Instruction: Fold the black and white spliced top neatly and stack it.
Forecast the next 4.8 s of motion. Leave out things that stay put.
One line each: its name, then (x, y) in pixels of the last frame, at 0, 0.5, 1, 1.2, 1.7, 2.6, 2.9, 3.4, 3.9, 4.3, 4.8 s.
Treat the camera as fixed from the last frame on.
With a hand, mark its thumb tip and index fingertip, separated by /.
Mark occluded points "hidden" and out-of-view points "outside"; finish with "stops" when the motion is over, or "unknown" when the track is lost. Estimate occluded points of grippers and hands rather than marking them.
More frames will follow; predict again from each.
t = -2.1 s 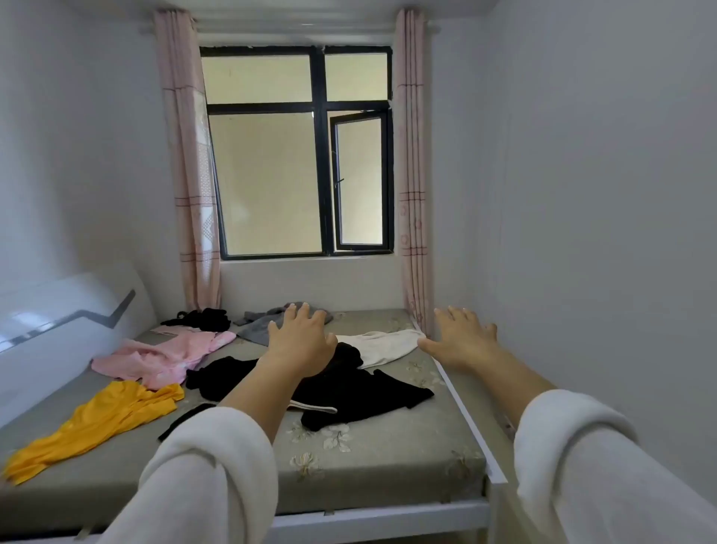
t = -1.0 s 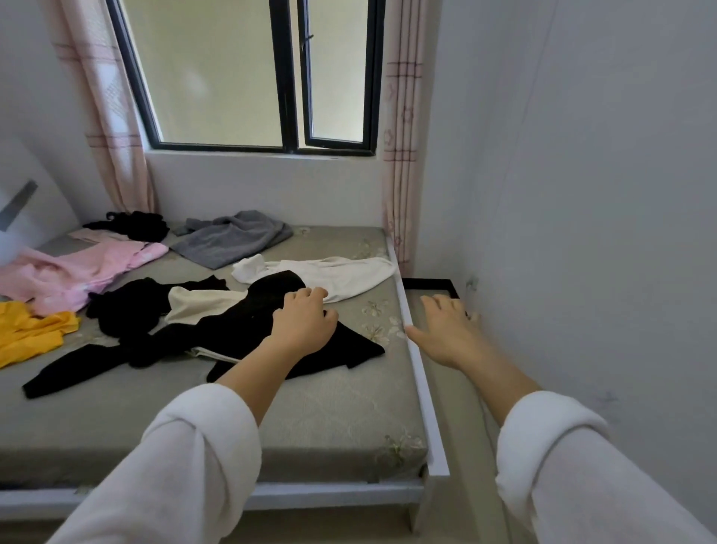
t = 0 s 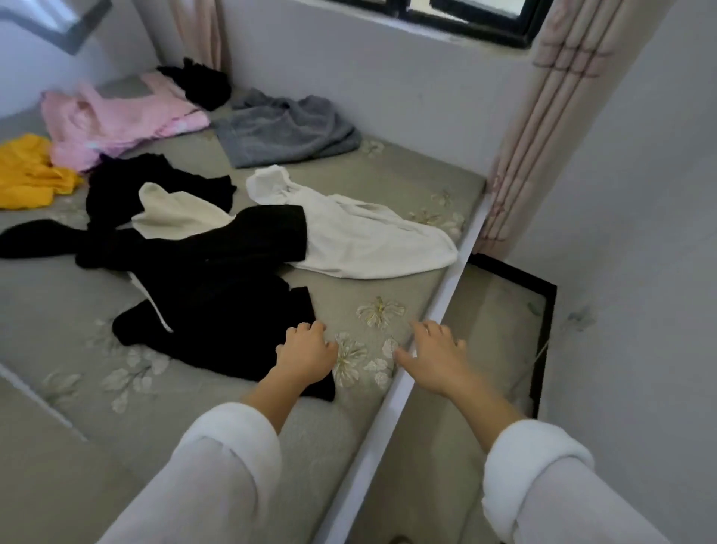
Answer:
black hoodie with cream hood: (202, 252) (202, 252) (202, 252) (202, 252) (211, 248) (318, 325) (314, 307) (337, 232) (321, 182) (288, 67) (337, 211)
left hand: (332, 340)/(322, 324) (295, 346)/(279, 343) (234, 326)/(209, 329) (209, 311)/(182, 306) (204, 269)/(206, 269) (257, 307)/(243, 291) (254, 287)/(257, 284) (272, 177)/(267, 182) (178, 111)/(170, 121) (183, 62)/(163, 32) (343, 301)/(343, 296)
right hand: (397, 344)/(411, 317) (353, 323)/(355, 306) (284, 270)/(284, 262) (265, 262)/(256, 245) (261, 227)/(251, 226) (343, 294)/(336, 284) (333, 243)/(340, 246) (369, 159)/(371, 170) (366, 59)/(375, 53) outside (419, 187)/(423, 177)

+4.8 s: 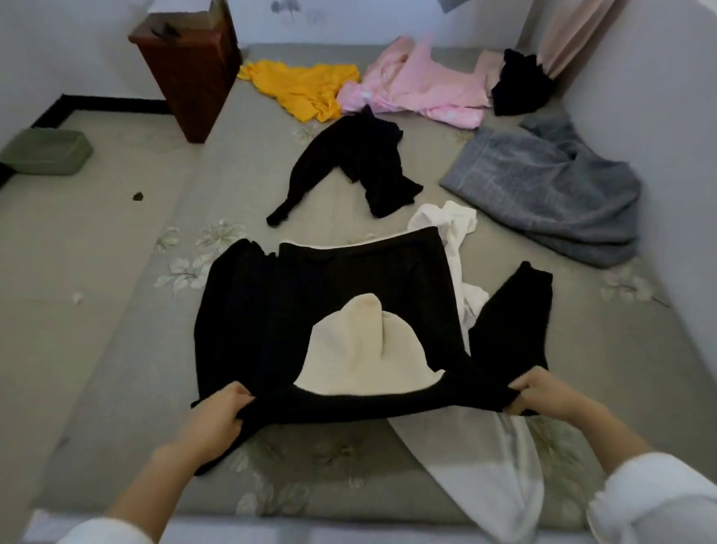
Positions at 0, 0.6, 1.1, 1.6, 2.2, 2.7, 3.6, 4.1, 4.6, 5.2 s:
black hoodie with cream hood: (370, 325) (360, 349) (358, 336) (358, 316) (354, 313) (351, 324) (357, 333) (357, 333) (376, 333) (374, 330)
left hand: (242, 414)/(260, 407) (294, 420)/(298, 402) (328, 323)/(321, 300) (290, 258)/(279, 257) (338, 317)/(335, 301) (330, 313)/(332, 320) (357, 363)/(355, 339) (436, 376)/(424, 350) (463, 389)/(448, 362) (472, 427)/(470, 394)
right hand: (518, 418)/(523, 419) (444, 423)/(437, 415) (399, 314)/(407, 300) (424, 253)/(432, 255) (389, 320)/(389, 304) (403, 328)/(395, 330) (383, 354)/(390, 330) (529, 358)/(536, 354) (534, 338)/(525, 334) (484, 282)/(487, 269)

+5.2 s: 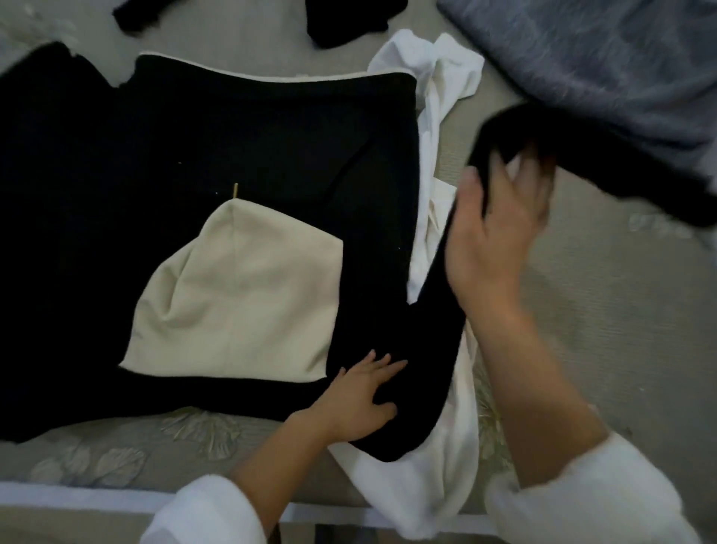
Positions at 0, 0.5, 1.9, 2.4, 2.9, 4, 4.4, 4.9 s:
black hoodie with cream hood: (258, 241) (255, 248) (227, 250) (107, 250) (65, 250) (221, 251) (264, 251) (233, 254)
left hand: (396, 403)/(407, 353) (359, 449)/(374, 416) outside outside outside (91, 356)/(105, 283) (141, 350)/(151, 299) (165, 337)/(150, 280)
right hand: (469, 172)/(482, 148) (347, 316)/(346, 268) (155, 343)/(156, 286) (148, 338)/(158, 285) (148, 335)/(159, 282) (216, 145)/(255, 128) (334, 210)/(363, 193) (253, 265)/(276, 224)

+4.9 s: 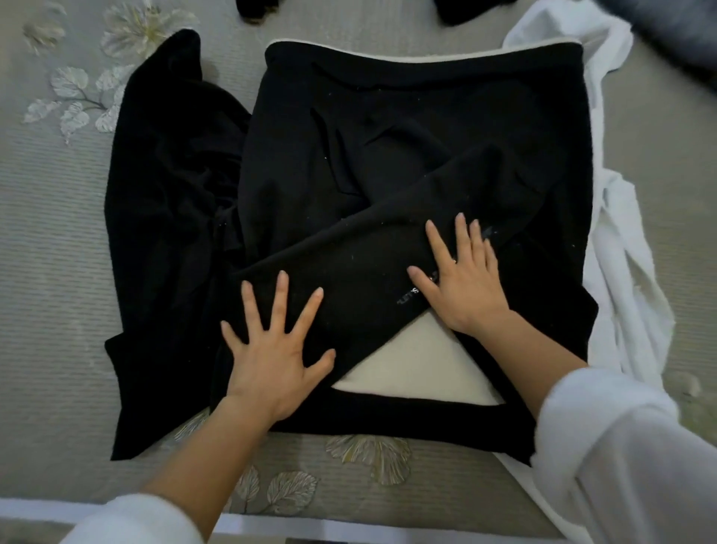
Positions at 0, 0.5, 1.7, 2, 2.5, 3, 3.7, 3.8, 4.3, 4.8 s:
black hoodie with cream hood: (414, 252) (414, 252) (482, 421) outside (463, 418) (441, 376) (441, 376) (441, 376) (444, 386) (567, 486)
left hand: (336, 349)/(314, 286) (335, 446)/(334, 361) outside outside (331, 324)/(331, 324) (377, 342)/(371, 288) (323, 333)/(288, 281) (285, 350)/(226, 309) (268, 392)/(253, 388) (407, 414)/(388, 371)
right hand: (413, 266)/(433, 219) (477, 440)/(497, 368) outside outside (612, 334)/(587, 318) (517, 368)/(514, 315) (545, 324)/(559, 276) (565, 340)/(609, 303) (598, 402)/(594, 396) outside

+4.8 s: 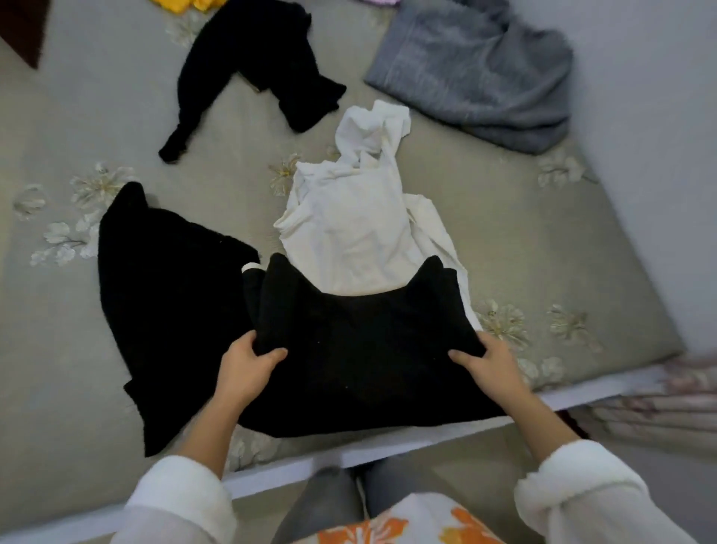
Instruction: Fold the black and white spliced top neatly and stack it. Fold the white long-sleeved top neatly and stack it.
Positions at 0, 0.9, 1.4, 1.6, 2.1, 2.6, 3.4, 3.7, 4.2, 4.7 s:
black hoodie with cream hood: (364, 357) (651, 272) (631, 262) (616, 262) (608, 254) stops
white long-sleeved top: (364, 230) (364, 230) (364, 230) (364, 230) (364, 230) (364, 230) (364, 230) (374, 270) (393, 246) (438, 257)
left hand: (287, 349)/(278, 335) (605, 207)/(603, 203) (608, 220)/(599, 191) (603, 268)/(595, 238) (611, 325)/(606, 276) (547, 313)/(537, 282) (357, 340)/(334, 317) (354, 314)/(337, 315) (354, 248)/(365, 240) (430, 190)/(413, 216)
right hand: (449, 353)/(452, 342) (686, 348)/(687, 328) (648, 327)/(646, 331) (659, 324)/(670, 346) (633, 326)/(663, 321) (600, 331)/(612, 315) (443, 355)/(456, 332) (444, 351)/(441, 349) (501, 259)/(509, 260) (576, 178)/(561, 182)

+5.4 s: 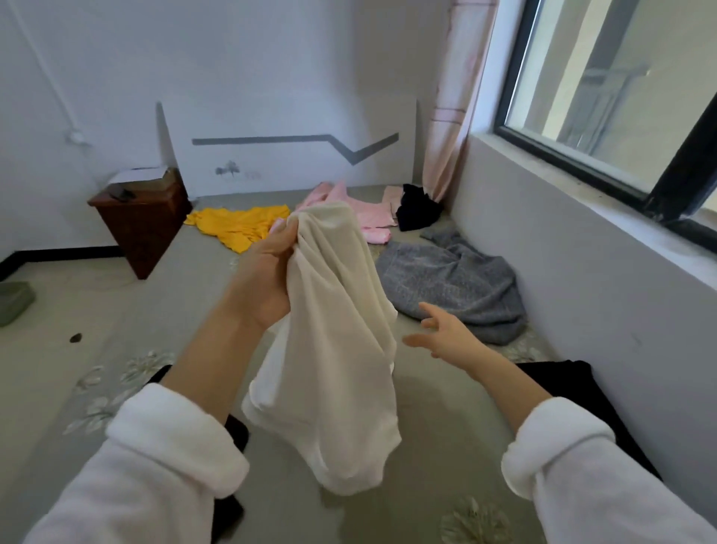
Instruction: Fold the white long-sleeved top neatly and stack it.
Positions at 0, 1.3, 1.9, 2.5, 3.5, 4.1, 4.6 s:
white long-sleeved top: (330, 359) (362, 443) (352, 491) (351, 492) (353, 417) (337, 391) (329, 272)
left hand: (307, 215)/(322, 215) (302, 469)/(299, 468) (370, 506)/(361, 507) (307, 530)/(299, 523) (232, 348)/(237, 323) (177, 273)/(200, 309) (165, 195)/(185, 196)
right hand: (401, 336)/(418, 303) (427, 384)/(409, 374) (438, 483)/(414, 469) (409, 533)/(440, 530) (454, 314)/(443, 319) (461, 272)/(470, 284) (471, 211)/(464, 189)

